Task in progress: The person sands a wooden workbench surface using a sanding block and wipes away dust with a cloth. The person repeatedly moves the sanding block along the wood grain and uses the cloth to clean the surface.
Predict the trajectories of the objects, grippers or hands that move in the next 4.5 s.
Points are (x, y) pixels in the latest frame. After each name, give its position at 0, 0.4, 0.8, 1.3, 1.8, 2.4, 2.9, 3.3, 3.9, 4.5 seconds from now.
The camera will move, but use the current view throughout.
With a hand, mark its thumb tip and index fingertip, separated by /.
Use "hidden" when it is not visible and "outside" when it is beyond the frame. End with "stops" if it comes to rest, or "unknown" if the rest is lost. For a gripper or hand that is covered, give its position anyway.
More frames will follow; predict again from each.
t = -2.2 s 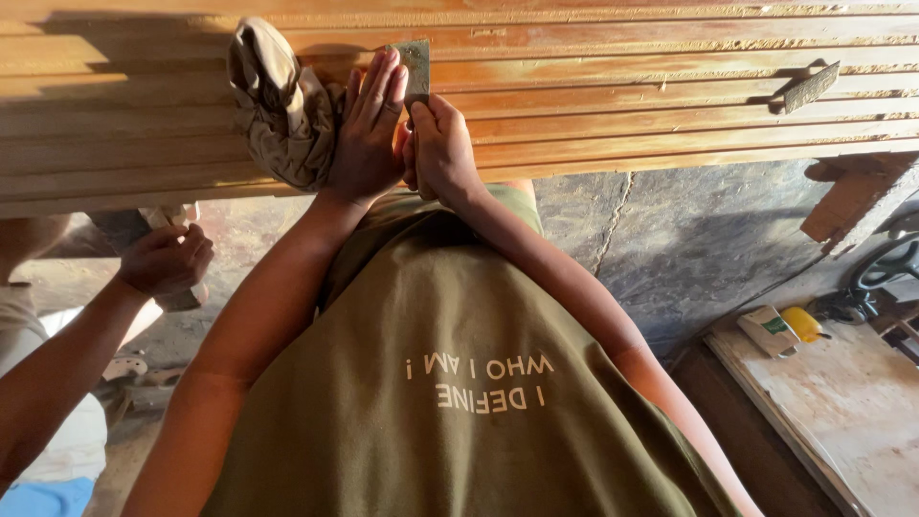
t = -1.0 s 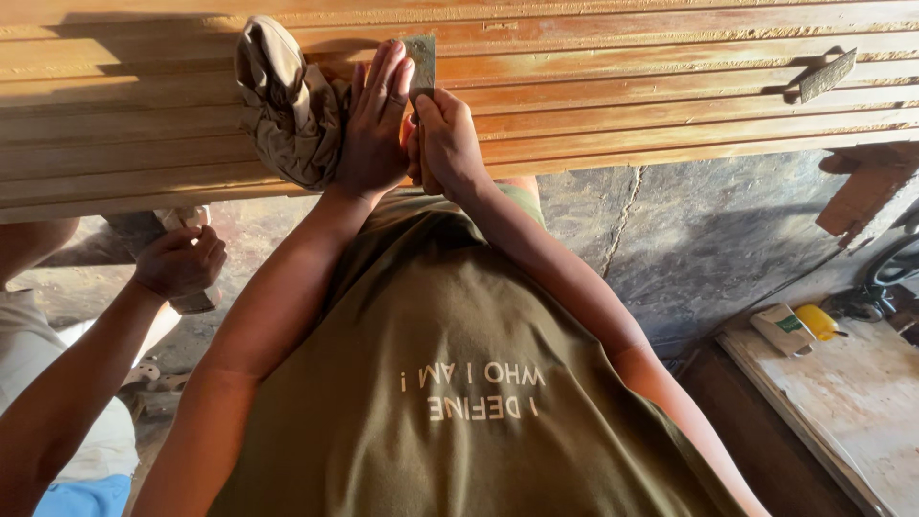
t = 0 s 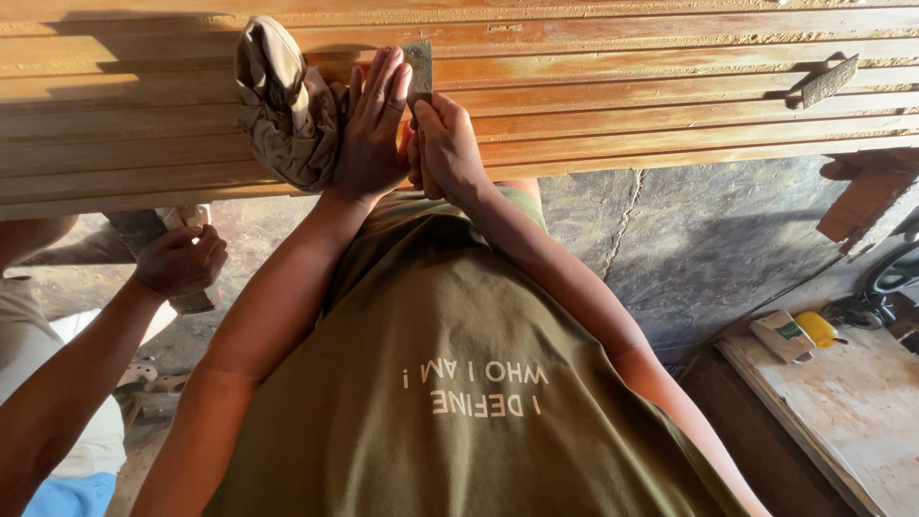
crumpled beige cloth: (289, 111) (289, 111) (289, 111) (289, 111) (289, 114) (751, 150) (538, 121) (468, 102) stops
metal scraper with wooden handle: (419, 98) (421, 98) (418, 94) (413, 88) (500, 136) (840, 232) (783, 146) (639, 105) (636, 86) (637, 78)
left hand: (403, 120)/(404, 64) (406, 118)/(403, 63) (406, 111)/(404, 55) (400, 111)/(394, 52) (312, 145)/(204, 81) (771, 159)/(839, 131) (608, 152)/(592, 121) (614, 130)/(634, 75) (633, 119)/(635, 58) (633, 117)/(637, 51)
right hand: (420, 100)/(413, 124) (418, 97)/(411, 121) (419, 94)/(413, 118) (416, 94)/(409, 121) (503, 140)/(493, 159) (835, 237)/(808, 244) (785, 148)/(763, 165) (637, 110)/(622, 125) (626, 89)/(609, 99) (625, 85)/(610, 99)

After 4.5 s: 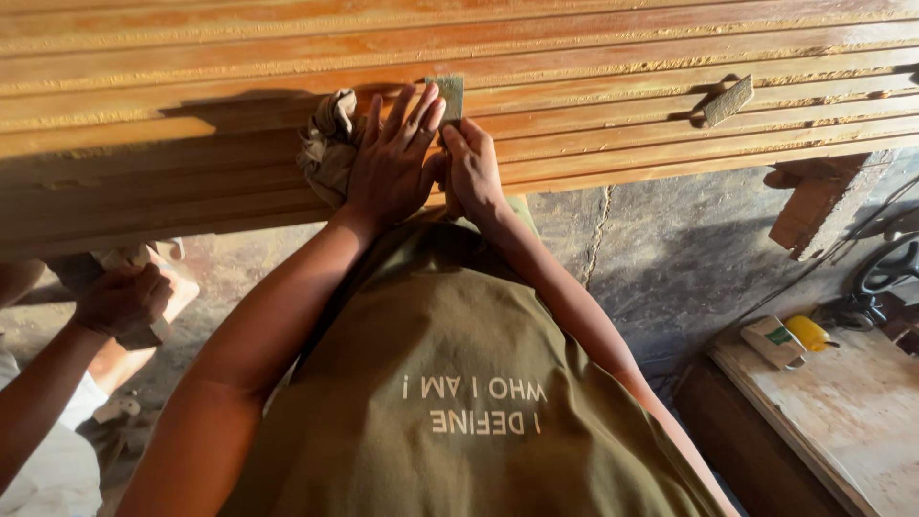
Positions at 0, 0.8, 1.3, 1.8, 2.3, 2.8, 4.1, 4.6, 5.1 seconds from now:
crumpled beige cloth: (329, 146) (329, 146) (329, 146) (329, 146) (329, 146) (329, 146) (378, 160) (325, 153) (325, 153)
metal scraper with wooden handle: (451, 124) (454, 127) (452, 121) (453, 123) (453, 119) (451, 122) (502, 159) (455, 125) (452, 124)
left hand: (446, 159)/(439, 101) (447, 159)/(443, 101) (447, 160)/(441, 100) (447, 159)/(439, 100) (447, 156)/(440, 97) (447, 156)/(439, 94) (366, 181)/(361, 140) (428, 166)/(446, 111) (436, 153)/(446, 106)
right hand: (448, 129)/(439, 142) (450, 126)/(437, 130) (448, 124)/(437, 134) (448, 124)/(437, 134) (448, 121)/(437, 131) (447, 119)/(435, 128) (501, 162)/(494, 154) (455, 122)/(443, 127) (449, 123)/(436, 128)

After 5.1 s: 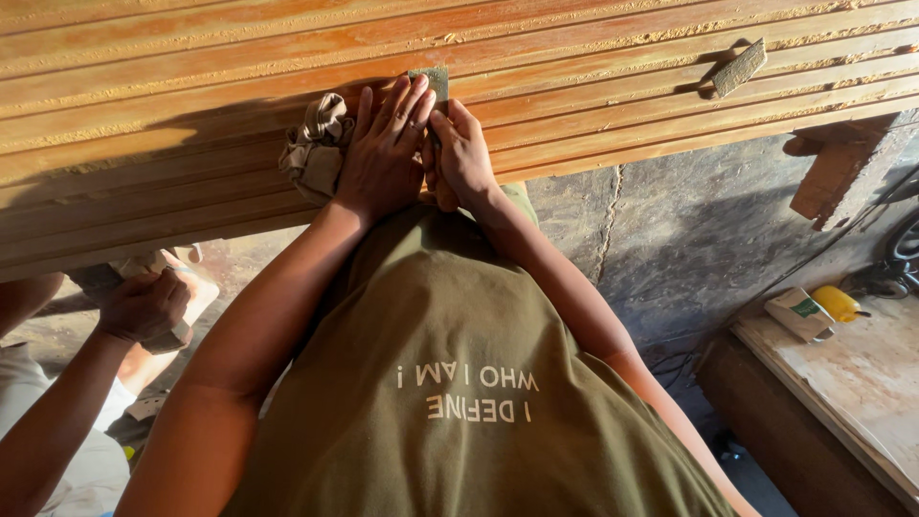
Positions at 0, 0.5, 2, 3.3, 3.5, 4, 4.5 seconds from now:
left hand: (424, 143)/(429, 93) (423, 140)/(427, 89) (416, 143)/(429, 85) (409, 156)/(424, 89) (408, 156)/(423, 91) (406, 148)/(414, 89) (404, 150)/(413, 90)
right hand: (434, 111)/(421, 117) (432, 109)/(422, 120) (434, 103)/(423, 114) (429, 105)/(417, 113) (426, 107)/(413, 113) (420, 104)/(406, 115) (420, 106)/(404, 111)

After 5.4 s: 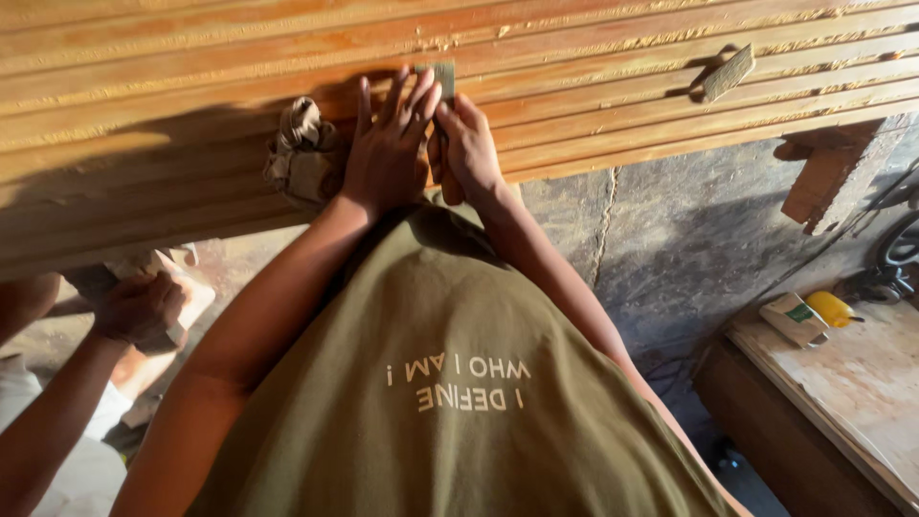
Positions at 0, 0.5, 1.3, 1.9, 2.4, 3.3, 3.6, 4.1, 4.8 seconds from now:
metal scraper with wooden handle: (444, 108) (453, 109) (468, 101) (475, 102) (478, 101) (474, 106) (473, 109) (473, 102) (483, 99)
left hand: (419, 143)/(436, 82) (430, 141)/(446, 84) (438, 137)/(460, 78) (446, 141)/(468, 79) (445, 143)/(473, 78) (443, 141)/(466, 82) (443, 139)/(466, 81) (443, 141)/(466, 79) (446, 144)/(476, 76)
right hand: (441, 99)/(431, 113) (449, 102)/(438, 114) (461, 97)/(453, 110) (472, 100)/(459, 107) (474, 98)/(464, 109) (470, 99)/(462, 111) (469, 98)/(458, 107) (468, 99)/(457, 107) (478, 93)/(466, 100)

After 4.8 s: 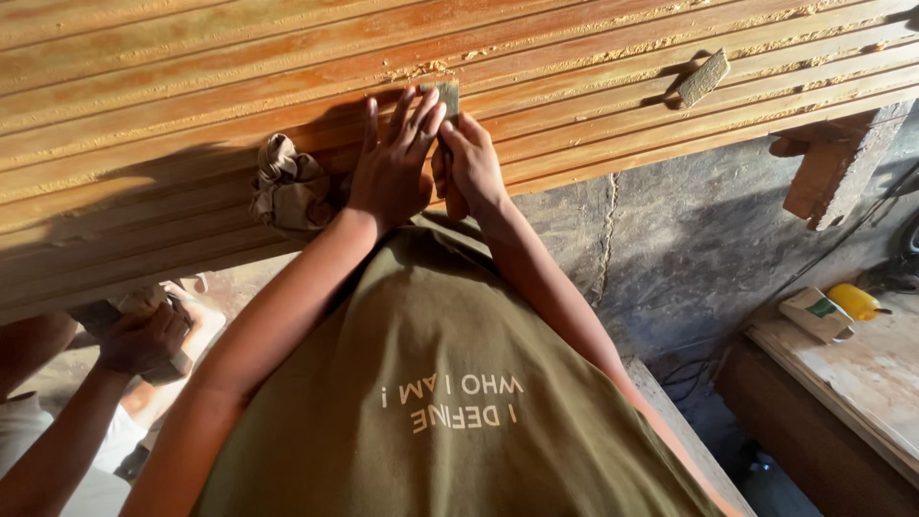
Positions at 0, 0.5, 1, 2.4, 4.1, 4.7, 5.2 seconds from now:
crumpled beige cloth: (292, 185) (292, 185) (292, 185) (739, 96) (318, 156) (313, 151) (314, 149)
metal scraper with wooden handle: (449, 124) (458, 127) (467, 122) (758, 207) (399, 18) (393, 20) (391, 22)
left hand: (417, 168)/(439, 102) (426, 167)/(449, 100) (435, 166)/(459, 98) (727, 111)/(732, 98) (252, 182)/(219, 201) (252, 180)/(195, 193) (262, 184)/(187, 193)
right hand: (444, 118)/(433, 125) (456, 119)/(445, 125) (466, 118)/(455, 126) (766, 202)/(750, 206) (394, 24)/(402, 7) (387, 29)/(393, 8) (388, 31)/(395, 8)

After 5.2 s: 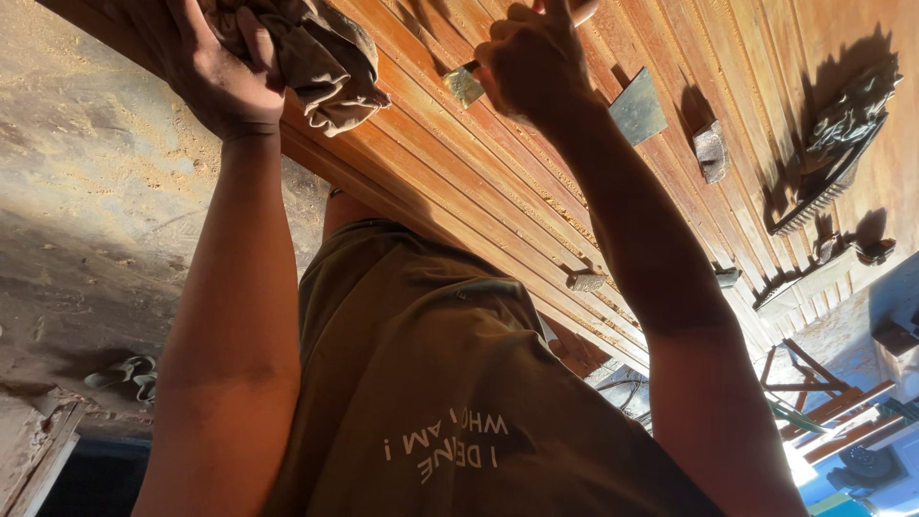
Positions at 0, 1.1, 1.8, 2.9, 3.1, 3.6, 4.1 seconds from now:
crumpled beige cloth: (319, 63) (320, 61) (312, 54) (552, 289) (540, 250) (343, 88) (336, 79)
metal scraper with wooden handle: (484, 72) (474, 65) (466, 42) (710, 172) (671, 170) (516, 104) (507, 102)
left hand: (239, 29)/outside (248, 22)/outside outside (588, 298)/(607, 285) (534, 224)/(548, 193) (315, 81)/(253, 36) (314, 77)/(250, 34)
right hand: (476, 73)/(496, 69) (466, 67)/(481, 55) (448, 46)/(467, 41) (711, 171)/(707, 163) (671, 166)/(674, 154) (507, 110)/(528, 100) (501, 105)/(523, 93)

